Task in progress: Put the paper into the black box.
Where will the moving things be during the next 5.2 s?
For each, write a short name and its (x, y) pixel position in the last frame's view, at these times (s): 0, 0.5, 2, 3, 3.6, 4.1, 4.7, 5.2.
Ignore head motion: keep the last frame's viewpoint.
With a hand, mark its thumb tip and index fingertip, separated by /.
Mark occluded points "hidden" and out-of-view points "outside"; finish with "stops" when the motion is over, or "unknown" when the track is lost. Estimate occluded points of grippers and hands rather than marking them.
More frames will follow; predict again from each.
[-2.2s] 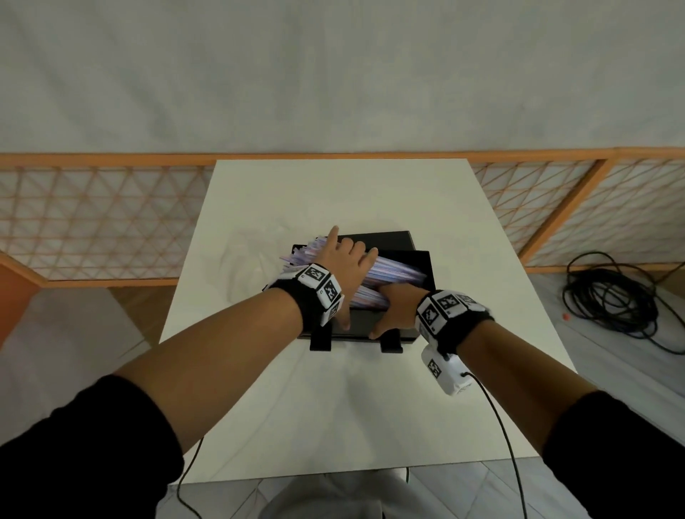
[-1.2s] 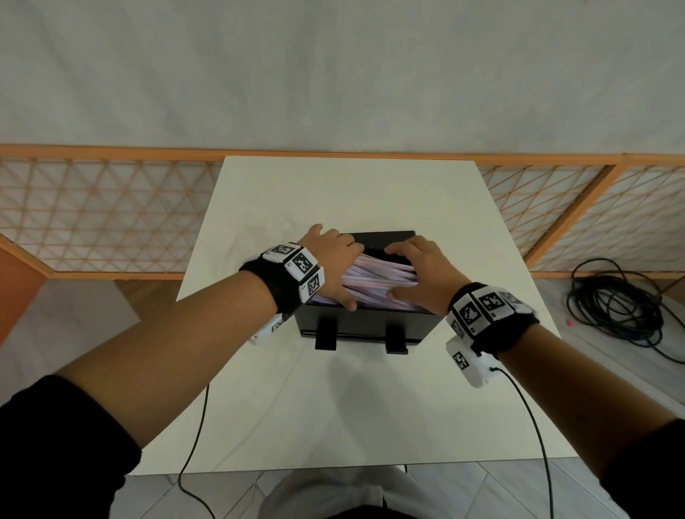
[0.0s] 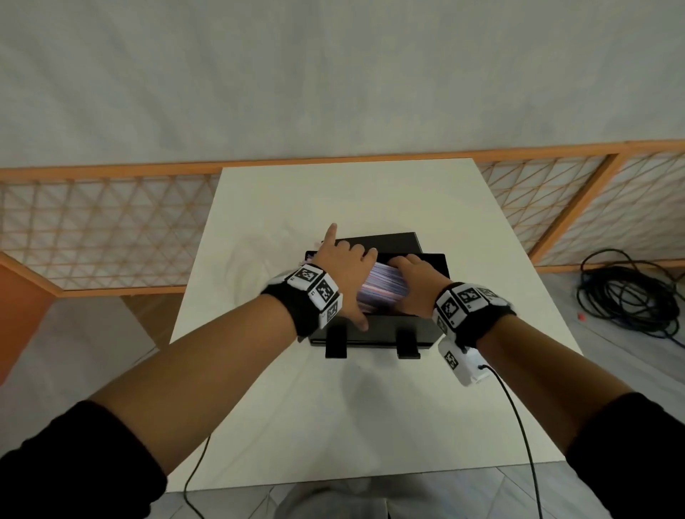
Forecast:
bundle of pink and purple striped paper straws: (375, 282) (381, 282) (390, 297) (384, 301) (398, 295) (402, 296) (404, 287) (400, 290)
left hand: (369, 324)/(373, 244) (373, 328)/(376, 246) (377, 339)/(390, 265) (350, 334)/(384, 271) (357, 339)/(393, 263) (368, 338)/(394, 260) (378, 337)/(392, 257) (379, 338)/(392, 257)
right hand: (387, 310)/(387, 268) (395, 295)/(391, 257) (396, 372)/(402, 309) (379, 361)/(392, 320) (386, 351)/(406, 319) (407, 344)/(415, 314) (411, 311)/(410, 299) (412, 314)/(406, 293)

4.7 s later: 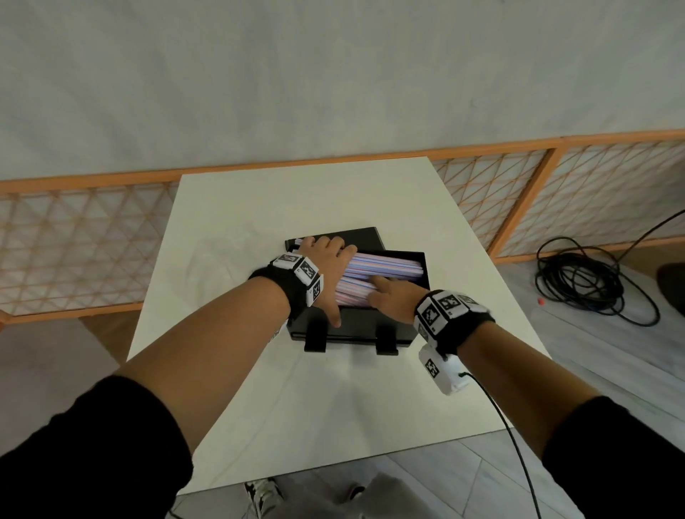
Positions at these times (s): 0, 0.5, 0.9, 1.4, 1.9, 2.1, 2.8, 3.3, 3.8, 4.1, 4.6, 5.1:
bundle of pink and purple striped paper straws: (362, 274) (358, 278) (358, 277) (357, 278) (338, 276) (339, 277) (342, 278) (342, 278) (341, 280) (339, 281) (354, 279) (354, 282)
left hand: (340, 324)/(350, 247) (340, 325)/(349, 247) (339, 326)/(348, 248) (340, 325)/(353, 248) (296, 208)/(282, 200) (287, 233)/(310, 254) (352, 328)/(362, 253) (344, 323)/(362, 254) (341, 332)/(362, 257) (341, 330)/(364, 258) (357, 323)/(368, 240) (354, 336)/(360, 249)
right hand: (369, 296)/(369, 286) (369, 299)/(365, 281) (366, 300)/(359, 283) (379, 303)/(373, 261) (376, 296)/(373, 260) (371, 295)/(373, 258) (370, 305)/(372, 267) (368, 302)/(381, 263) (370, 306)/(376, 279) (373, 302)/(378, 273) (382, 292)/(372, 264) (375, 336)/(374, 315)

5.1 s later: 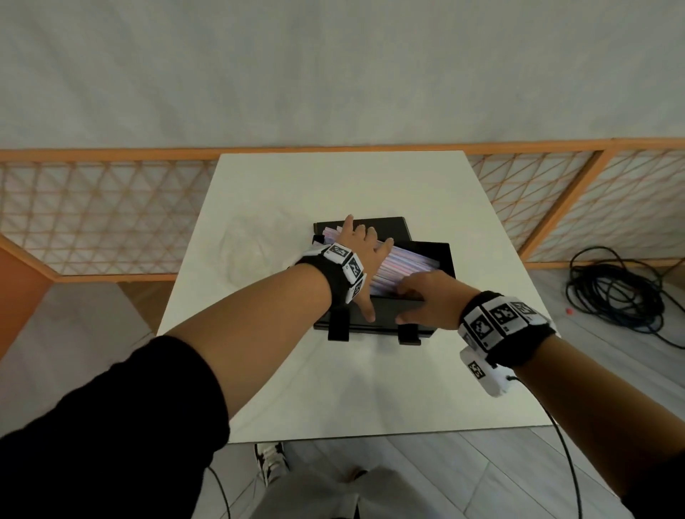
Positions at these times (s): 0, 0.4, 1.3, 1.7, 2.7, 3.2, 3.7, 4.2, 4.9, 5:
bundle of pink and purple striped paper straws: (380, 265) (379, 260) (376, 261) (375, 268) (377, 277) (382, 271) (383, 278) (377, 275) (363, 272) (361, 271)
left hand: (375, 318)/(388, 235) (365, 313)/(390, 234) (362, 310)/(386, 237) (362, 319)/(384, 243) (357, 324)/(380, 244) (367, 314)/(378, 238) (374, 304)/(376, 244) (385, 283)/(378, 232) (336, 236)/(335, 216) (313, 225)/(311, 207)
right hand: (396, 319)/(396, 300) (380, 333)/(391, 294) (357, 319)/(372, 288) (358, 325)/(377, 292) (377, 324)/(388, 292) (405, 297)/(395, 277) (425, 270)/(417, 257) (392, 294)/(399, 252) (381, 295)/(393, 256) (381, 295)/(394, 255)

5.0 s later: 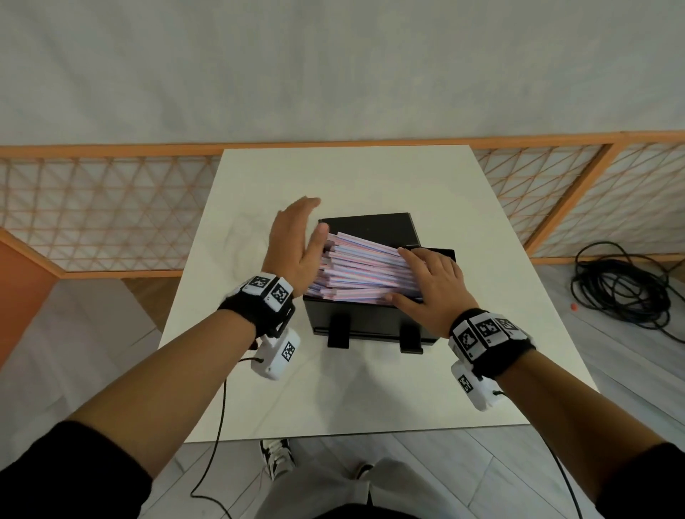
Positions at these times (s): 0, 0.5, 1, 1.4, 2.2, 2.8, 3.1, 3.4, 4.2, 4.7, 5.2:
bundle of pink and purple striped paper straws: (368, 269) (374, 269) (378, 272) (382, 265) (386, 277) (389, 277) (390, 269) (391, 271) (387, 272) (384, 272) (374, 267)
left hand: (320, 222)/(318, 203) (339, 214)/(319, 204) (369, 302)/(381, 237) (356, 247)/(369, 237) (375, 312)/(375, 249) (391, 286)/(376, 260) (372, 323)/(377, 251) (368, 315)/(378, 251) (368, 314)/(377, 253) (372, 311)/(384, 242) (373, 308)/(384, 240)
right hand: (389, 293)/(401, 252) (385, 294)/(402, 248) (399, 280)/(396, 256) (412, 266)/(399, 248) (401, 288)/(400, 260) (399, 313)/(397, 289) (388, 329)/(389, 288) (387, 318)/(388, 292) (399, 294)/(400, 262) (420, 226)/(414, 253) (426, 231)/(406, 249)

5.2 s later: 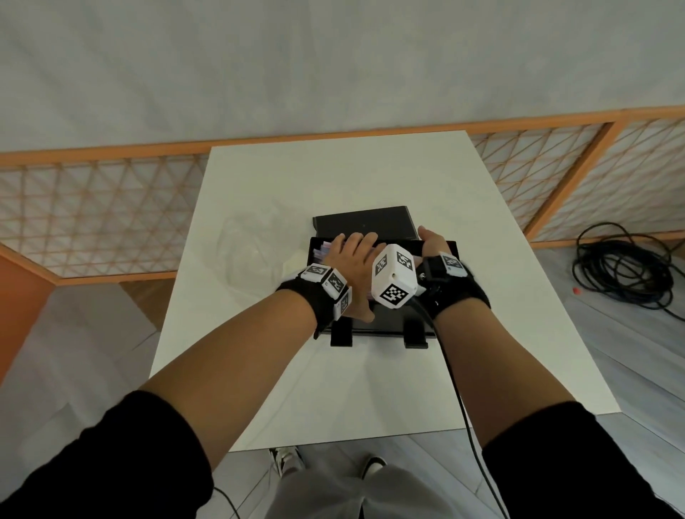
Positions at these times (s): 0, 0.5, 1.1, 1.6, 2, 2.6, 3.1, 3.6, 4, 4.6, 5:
bundle of pink and purple striped paper straws: (371, 269) (378, 263) (382, 263) (386, 265) (386, 272) (386, 279) (383, 279) (381, 283) stops
left hand: (372, 311)/(380, 239) (370, 311)/(380, 238) (371, 312)/(381, 239) (374, 302)/(377, 241) (375, 312)/(377, 242) (374, 318)/(379, 242) (390, 318)/(372, 240) (383, 324)/(373, 244) (376, 319)/(367, 240) stops
right hand: (424, 229)/(403, 250) (411, 227)/(405, 252) (407, 232)/(403, 260) (418, 219)/(418, 237) (443, 207)/(442, 220) (407, 302)/(400, 255) (395, 298)/(398, 250) (402, 299)/(393, 254) (400, 293)/(398, 247) (407, 293)/(395, 258) (401, 282)/(387, 266)

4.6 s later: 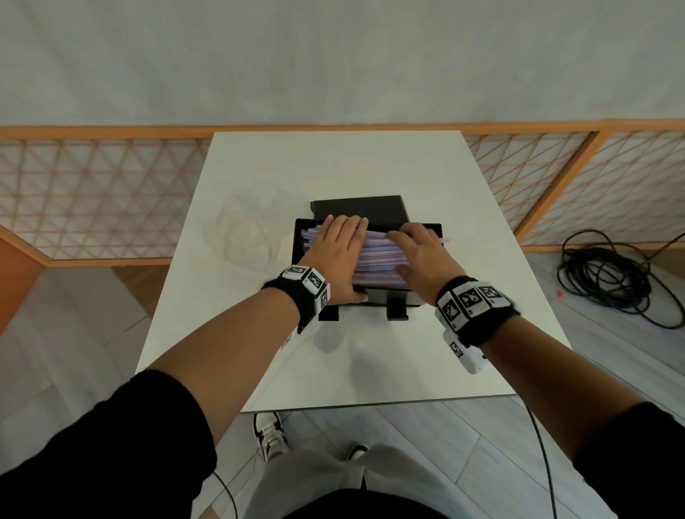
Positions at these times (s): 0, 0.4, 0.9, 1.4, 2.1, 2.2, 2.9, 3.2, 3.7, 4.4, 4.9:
right hand: (398, 267)/(389, 234) (393, 254)/(380, 240) (361, 319)/(364, 274) (351, 319)/(357, 273) (346, 317)/(351, 274) (347, 316)/(350, 274) (371, 282)/(374, 260) (401, 241)/(397, 236) (378, 268)/(386, 233) (380, 273)/(390, 232) (384, 271)/(382, 235)

